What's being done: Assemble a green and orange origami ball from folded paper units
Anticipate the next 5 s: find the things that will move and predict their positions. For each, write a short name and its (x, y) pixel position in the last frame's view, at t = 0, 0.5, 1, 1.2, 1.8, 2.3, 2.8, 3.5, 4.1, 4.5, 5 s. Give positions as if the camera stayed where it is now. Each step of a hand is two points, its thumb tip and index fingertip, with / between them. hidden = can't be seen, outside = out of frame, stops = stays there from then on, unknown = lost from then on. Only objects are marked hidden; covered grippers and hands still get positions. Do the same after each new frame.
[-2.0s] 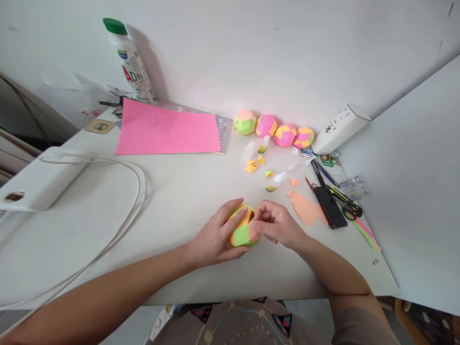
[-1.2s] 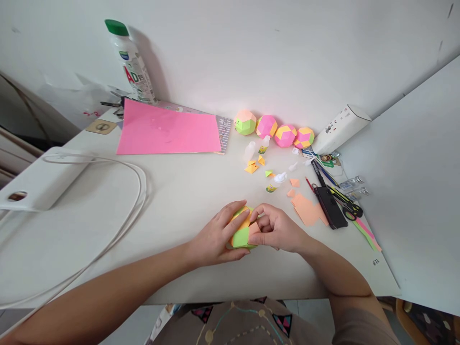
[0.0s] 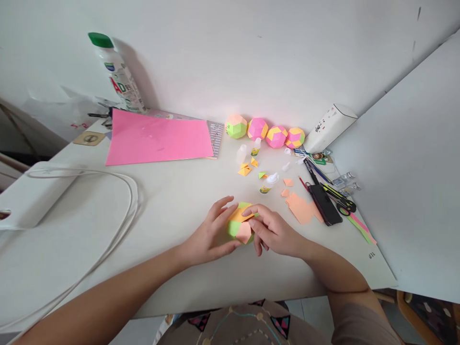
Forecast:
green and orange unfinished origami ball: (241, 223) (246, 226) (238, 217) (239, 218) (235, 219) (233, 219) (235, 221) (237, 220) (235, 218) (233, 218) (230, 217)
green folded paper unit: (262, 175) (262, 175) (262, 175) (262, 175) (262, 175) (262, 175) (262, 175) (262, 175) (270, 164) (294, 180) (236, 250)
left hand: (239, 243)/(240, 205) (240, 244)/(242, 209) (237, 239)/(225, 197) (238, 239)/(225, 197) (241, 242)/(230, 207) (239, 241)/(235, 218) (238, 238)/(233, 211) (236, 235)/(235, 204) (239, 237)/(233, 201) (233, 233)/(229, 196) (234, 259)/(246, 246)
right hand: (251, 222)/(242, 219) (262, 233)/(246, 229) (256, 229)/(252, 220) (248, 237)/(245, 227) (247, 219)/(247, 227) (246, 221)/(247, 227) (252, 216)/(250, 221) (278, 174)/(276, 173) (269, 156)/(270, 154) (294, 182)/(295, 169) (248, 254)/(245, 262)

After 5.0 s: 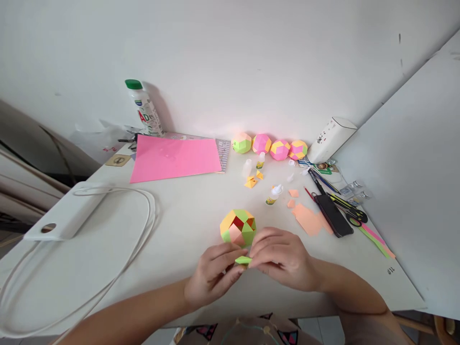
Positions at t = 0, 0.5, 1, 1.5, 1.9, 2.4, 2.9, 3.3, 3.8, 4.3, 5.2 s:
green folded paper unit: (243, 260) (238, 255) (253, 272) (245, 257) (245, 257) (246, 261) (247, 261) (247, 262) stops
clear glue bottle with yellow-green label: (274, 196) (274, 196) (274, 196) (282, 192) (298, 225) (284, 233) (284, 235) (284, 239) (284, 242) (283, 245) (284, 246)
left hand: (241, 269)/(252, 255) (242, 261)/(245, 262) (250, 274)/(250, 280) (245, 261)/(244, 266) (245, 260)/(246, 265) (246, 263)/(248, 268) stops
right hand: (253, 263)/(251, 270) (250, 264)/(244, 271) (279, 213)/(282, 200) (276, 202)/(273, 186) (295, 232)/(293, 215) (280, 234)/(282, 226) (280, 238)/(282, 229) (278, 245)/(281, 231) (276, 249)/(280, 235) (278, 255)/(279, 239) (276, 253)/(280, 240)

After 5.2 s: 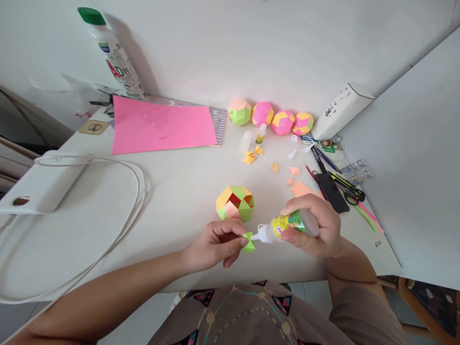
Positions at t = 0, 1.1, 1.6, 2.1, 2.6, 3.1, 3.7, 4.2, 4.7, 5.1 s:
clear glue bottle with yellow-green label: (288, 225) (286, 222) (286, 210) (283, 212) (270, 186) (234, 178) (227, 183) (226, 183) (226, 183) (232, 182)
left hand: (245, 241)/(245, 245) (246, 241)/(246, 245) (244, 240)/(246, 245) (242, 238)/(244, 243) (242, 254)/(251, 255) (251, 242)/(254, 240) stops
right hand: (280, 233)/(284, 218) (275, 227)/(282, 217) (281, 208)/(285, 203) (277, 210)/(281, 207) (264, 180)/(271, 177) (216, 186)/(229, 178) (205, 191)/(223, 180) (203, 192)/(223, 181) (202, 194)/(222, 182) (210, 192)/(229, 182)

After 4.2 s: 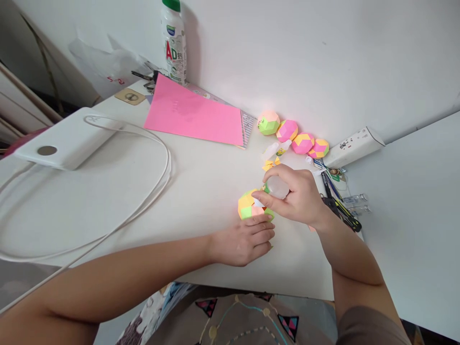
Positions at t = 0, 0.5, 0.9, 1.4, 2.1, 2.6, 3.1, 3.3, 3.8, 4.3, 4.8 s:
clear glue bottle with yellow-green label: (273, 189) (272, 189) (276, 189) (274, 187) (296, 187) (294, 190) (292, 192) (294, 190) (291, 176) (281, 172) (281, 175)
right hand: (253, 192)/(267, 186) (251, 193)/(265, 187) (255, 193)/(270, 188) (254, 191)/(269, 187) (280, 186)/(290, 181) (275, 191)/(287, 187) (272, 193)/(284, 187) (276, 191)/(287, 187) (277, 169)/(290, 175) (267, 159)/(283, 168) (268, 162)/(282, 170)

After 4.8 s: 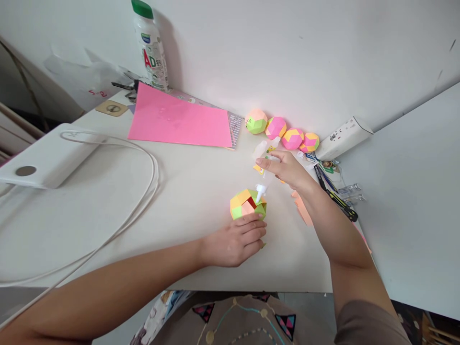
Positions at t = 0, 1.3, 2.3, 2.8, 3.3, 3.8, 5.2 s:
green folded paper unit: (263, 244) (263, 242) (266, 225) (269, 240) (268, 193) (272, 193) (273, 209)
clear glue bottle with yellow-green label: (268, 172) (295, 195) (289, 194) (295, 192) stops
left hand: (259, 242)/(262, 244) (257, 250)/(266, 250) (255, 236)/(269, 236) (258, 245)/(275, 244) (256, 225)/(238, 185) (256, 228)/(250, 189) (253, 236)/(253, 188)
right hand: (253, 160)/(269, 167) (289, 199)/(295, 192) (284, 202)/(290, 190) (280, 250)/(276, 237) (272, 193)/(271, 196) (274, 189)/(271, 190) (273, 207)/(272, 207)

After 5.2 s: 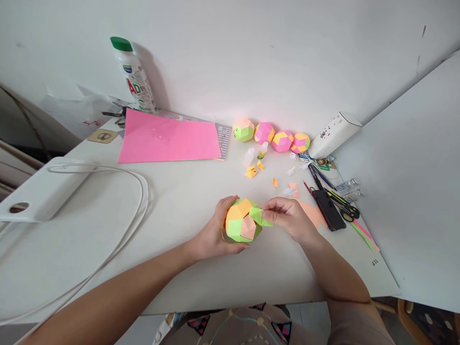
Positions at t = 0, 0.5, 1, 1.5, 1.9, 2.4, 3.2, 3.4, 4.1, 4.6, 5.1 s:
right hand: (259, 215)/(261, 214) (258, 216)/(260, 215) (259, 216)/(259, 218) (259, 217)/(259, 218) (258, 217)/(259, 219) (258, 218)/(259, 219) (258, 218)/(259, 220) (258, 218)/(258, 220) (257, 218)/(257, 219) (256, 217)/(256, 220) (255, 216)/(253, 222)

